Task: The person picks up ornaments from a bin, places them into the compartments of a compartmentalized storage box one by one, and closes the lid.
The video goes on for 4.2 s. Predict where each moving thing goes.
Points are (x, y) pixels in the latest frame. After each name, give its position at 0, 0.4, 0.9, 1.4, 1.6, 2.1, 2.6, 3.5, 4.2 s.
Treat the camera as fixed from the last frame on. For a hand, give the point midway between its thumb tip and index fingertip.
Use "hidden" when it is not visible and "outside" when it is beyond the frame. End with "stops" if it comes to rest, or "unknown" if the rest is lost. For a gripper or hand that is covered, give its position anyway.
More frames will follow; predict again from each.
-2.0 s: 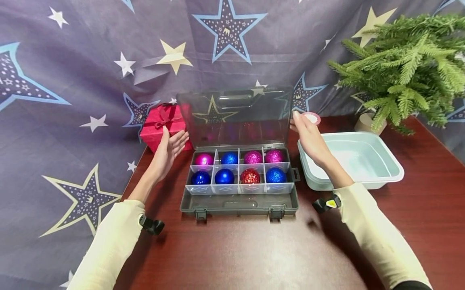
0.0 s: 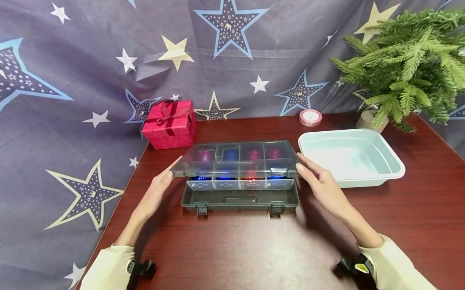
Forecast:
left hand: (174, 165) (176, 175) (181, 188) (183, 192) (183, 193) (183, 194) (185, 196) stops
right hand: (292, 159) (290, 171) (287, 184) (287, 188) (286, 188) (287, 190) (286, 190) (281, 194) (279, 193)

